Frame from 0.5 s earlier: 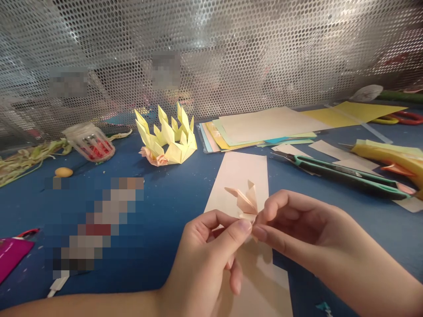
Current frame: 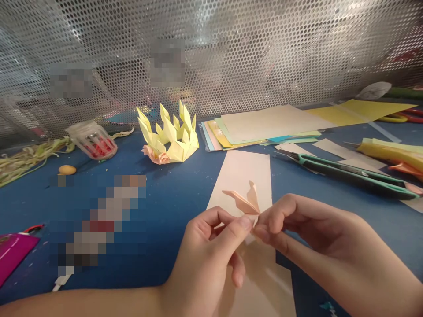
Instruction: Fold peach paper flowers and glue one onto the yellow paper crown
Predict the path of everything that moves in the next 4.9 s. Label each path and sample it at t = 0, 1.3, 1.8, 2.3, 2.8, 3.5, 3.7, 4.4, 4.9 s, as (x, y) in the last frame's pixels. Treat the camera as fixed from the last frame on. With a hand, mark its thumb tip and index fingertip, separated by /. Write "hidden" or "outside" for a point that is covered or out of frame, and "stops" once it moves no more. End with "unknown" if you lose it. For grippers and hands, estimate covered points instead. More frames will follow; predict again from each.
folded peach paper flower: (247, 204) (251, 197) (253, 206) (255, 209) (254, 212) (254, 211) (255, 211) (254, 211) (262, 219)
left hand: (254, 214)/(241, 241) (254, 203)/(247, 235) (276, 230)/(270, 224) (258, 219)/(260, 226) (254, 224)/(266, 235) (250, 220)/(263, 231) (256, 228)/(263, 226) (246, 222)/(258, 237) (255, 223)/(268, 242)
right hand: (254, 225)/(265, 241) (284, 225)/(247, 226) (288, 232)/(258, 231) (269, 224)/(269, 235) (269, 230)/(273, 243) (271, 220)/(277, 225) (271, 228)/(282, 234) (276, 229)/(298, 245) (282, 235)/(346, 269)

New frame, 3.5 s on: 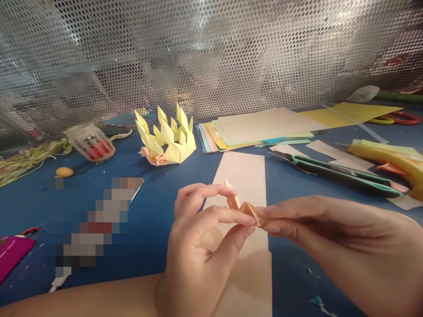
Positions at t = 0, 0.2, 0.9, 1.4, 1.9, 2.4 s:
folded peach paper flower: (246, 210) (247, 209) (246, 209) (253, 216) (252, 218) (259, 226)
left hand: (243, 218)/(254, 228) (248, 226)/(254, 223) (239, 220)/(249, 234) (247, 221)/(258, 238) (239, 223)/(252, 234) (244, 226)/(255, 232)
right hand: (261, 217)/(266, 222) (260, 224)/(271, 230) (266, 226)/(286, 240) (271, 230)/(328, 261) (264, 227)/(313, 253) (269, 236)/(316, 264)

